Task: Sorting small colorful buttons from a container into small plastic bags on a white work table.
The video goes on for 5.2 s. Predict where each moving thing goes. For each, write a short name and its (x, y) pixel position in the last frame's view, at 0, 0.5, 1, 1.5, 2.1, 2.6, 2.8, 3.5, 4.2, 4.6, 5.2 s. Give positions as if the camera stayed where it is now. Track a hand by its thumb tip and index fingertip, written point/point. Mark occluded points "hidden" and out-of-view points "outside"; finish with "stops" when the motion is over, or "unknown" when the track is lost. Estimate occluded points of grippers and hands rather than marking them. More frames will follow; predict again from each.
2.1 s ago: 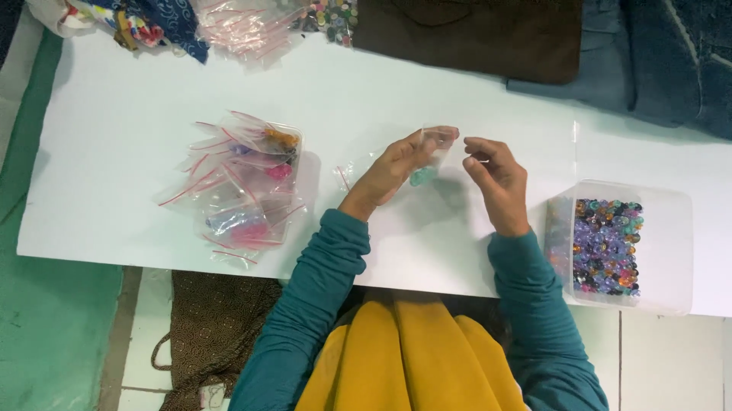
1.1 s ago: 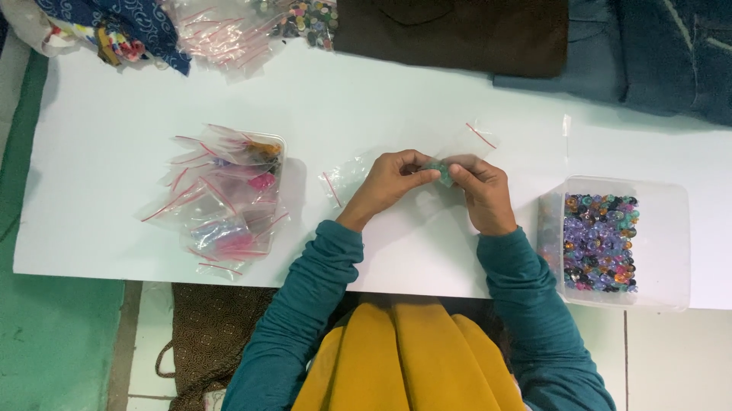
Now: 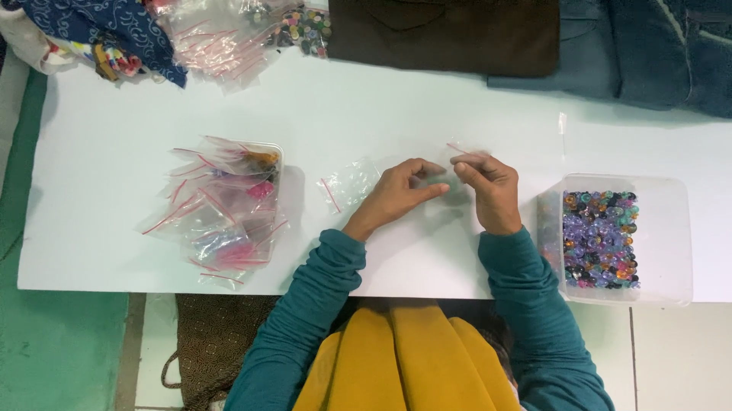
small zip bag of green buttons: (457, 168) (448, 173) (439, 179) (417, 182) (246, 169) (210, 200) stops
left hand: (447, 189)/(440, 173) (441, 173)/(437, 159) (440, 176)/(439, 167) (418, 182)/(419, 169) (230, 247)/(201, 237) (244, 242)/(167, 243) (235, 241)/(171, 236) (549, 245)/(574, 233) (568, 225)/(572, 223) (601, 231)/(598, 222) (444, 191)/(440, 182)
right hand: (454, 164)/(454, 158) (450, 168)/(451, 163) (448, 171)/(447, 170) (420, 187)/(415, 185) (245, 191)/(223, 174) (221, 268)/(199, 232) (265, 281)/(246, 245) (637, 268)/(633, 242) (600, 240)/(590, 227) (626, 231)/(624, 218) (459, 198)/(458, 188)

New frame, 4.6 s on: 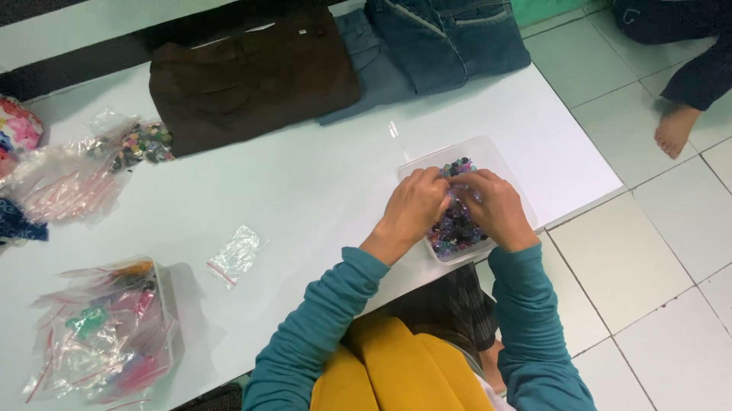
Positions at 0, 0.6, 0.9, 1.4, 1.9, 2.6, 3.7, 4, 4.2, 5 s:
purple button: hidden hidden hidden hidden hidden (347, 221) (324, 233) (318, 236) stops
purple button: hidden hidden hidden hidden hidden (398, 213) (331, 230) stops
left hand: (445, 197)/(440, 190) (311, 220)/(305, 214) (318, 222)/(310, 211) (423, 198)/(425, 195) (424, 202)/(427, 202) (346, 226)/(343, 219) (320, 223)/(319, 216) (405, 207)/(408, 199) (427, 196)/(430, 193) (425, 192)/(426, 188)
right hand: (458, 189)/(452, 180) (331, 220)/(325, 213) (331, 221)/(325, 211) (450, 204)/(446, 196) (453, 206)/(450, 206) (402, 216)/(393, 206) (363, 237)/(353, 230) (448, 188)/(440, 182) (451, 201)/(447, 197) (446, 207)/(442, 206)

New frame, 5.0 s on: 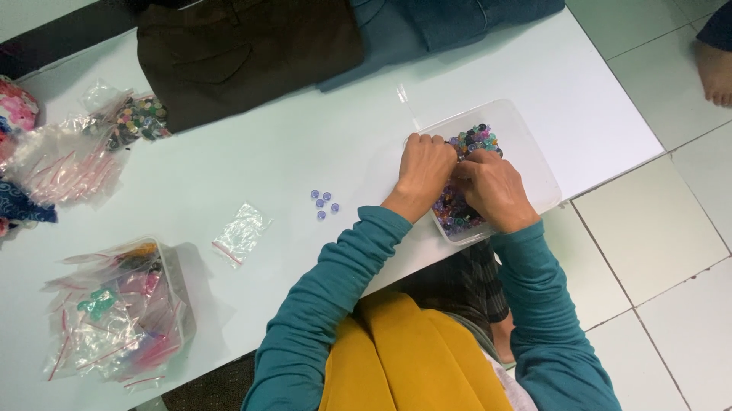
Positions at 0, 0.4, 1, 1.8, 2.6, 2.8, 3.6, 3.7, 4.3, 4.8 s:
purple button: hidden hidden (330, 187) (324, 228) stops
left hand: (435, 163)/(436, 160) (436, 162)/(436, 160) (322, 196)/(321, 191) (318, 236)/(313, 230) (314, 236)/(309, 231) (313, 237)/(310, 231) (415, 189)/(414, 177) (432, 174)/(431, 169) (438, 163)/(438, 165) (418, 147)/(418, 153)
right hand: (457, 180)/(453, 179) (462, 173)/(459, 168) (443, 161)/(441, 155) (336, 226)/(335, 220) (340, 225)/(336, 218) (339, 226)/(335, 218) (453, 173)/(447, 167) (457, 166)/(455, 163) (460, 172)/(462, 169) (454, 156)/(456, 153)

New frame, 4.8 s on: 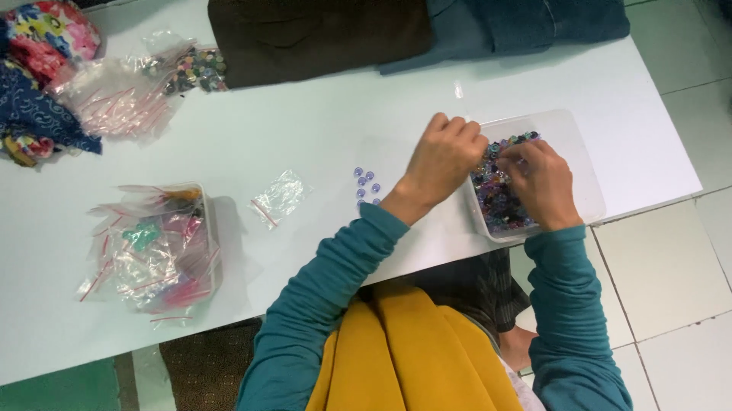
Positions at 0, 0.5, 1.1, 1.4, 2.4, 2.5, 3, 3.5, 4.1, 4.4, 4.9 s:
small clear zip bag with red seal: (278, 199) (278, 199) (278, 199) (278, 199) (283, 197) (283, 195) (337, 132) (356, 131) (342, 144) (344, 147) (348, 148)
purple button: hidden (392, 219) (382, 219) stops
left hand: (473, 141)/(473, 147) (355, 217)/(353, 213) (425, 193)/(425, 185) (480, 185)/(480, 176) (278, 200)/(267, 186) (275, 202)/(264, 191) (312, 129)/(304, 127) (316, 150)/(329, 121) (339, 144)/(330, 149) (340, 144)/(333, 150) (346, 148)/(338, 156)
right hand: (502, 158)/(504, 156) (392, 222)/(386, 214) (484, 174)/(481, 168) (498, 161)/(499, 158) (371, 187)/(367, 179) (371, 187)/(365, 178) (347, 137)/(352, 111) (364, 135)/(381, 95) (363, 136)/(361, 129) (344, 158)/(341, 150) (339, 164)/(344, 154)

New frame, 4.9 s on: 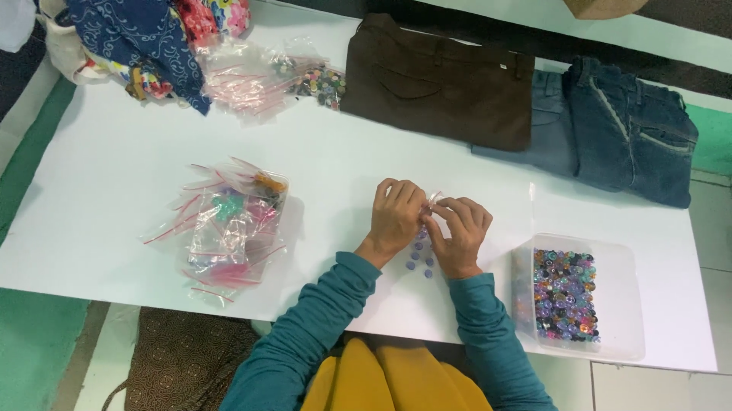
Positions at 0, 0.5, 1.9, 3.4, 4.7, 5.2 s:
small clear zip bag with red seal: (432, 202) (430, 206) (409, 189) (417, 195) (408, 193) (427, 215)
left hand: (431, 201)/(422, 205) (438, 222)/(442, 186) (422, 200)/(418, 172) (430, 208)/(426, 179) (421, 206)/(417, 176) (438, 232)/(438, 201)
right hand: (424, 214)/(432, 207) (436, 214)/(438, 216) (425, 228)/(425, 222) (423, 233)/(422, 223) (419, 247)/(415, 236) (443, 218)/(445, 207)

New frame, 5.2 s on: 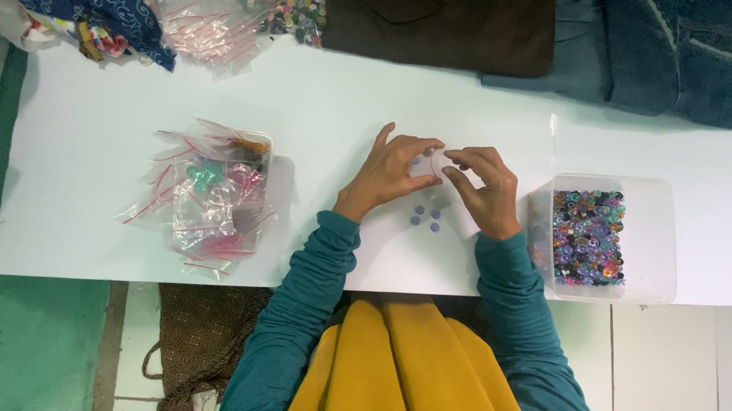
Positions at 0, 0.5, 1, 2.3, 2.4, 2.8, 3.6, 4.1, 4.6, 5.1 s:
small clear zip bag with red seal: (428, 164) (408, 145) (423, 163) (411, 147) (417, 150) (414, 141) (441, 140) (447, 133) (446, 142) (441, 151)
purple button: (435, 213) (433, 214) (447, 175) hidden hidden hidden hidden hidden hidden hidden
purple button: (435, 227) (435, 227) (435, 227) (433, 186) (441, 165) hidden hidden hidden hidden hidden
left hand: (443, 182)/(442, 146) (425, 160)/(420, 123) (438, 183)/(437, 144) (429, 165)/(426, 127) (433, 170)/(431, 130) (431, 153)/(411, 123) (433, 160)/(429, 145) (434, 160)/(429, 149) (435, 162)/(433, 152) (436, 161)/(434, 158)
right hand: (447, 166)/(448, 153) (431, 215)/(423, 195) (447, 180)/(445, 166) (429, 193)/(429, 178) (439, 170)/(439, 157) (456, 136)/(454, 124) (433, 150)/(433, 134) (440, 145)/(438, 137) (445, 140)/(441, 138) (446, 141)/(447, 137)

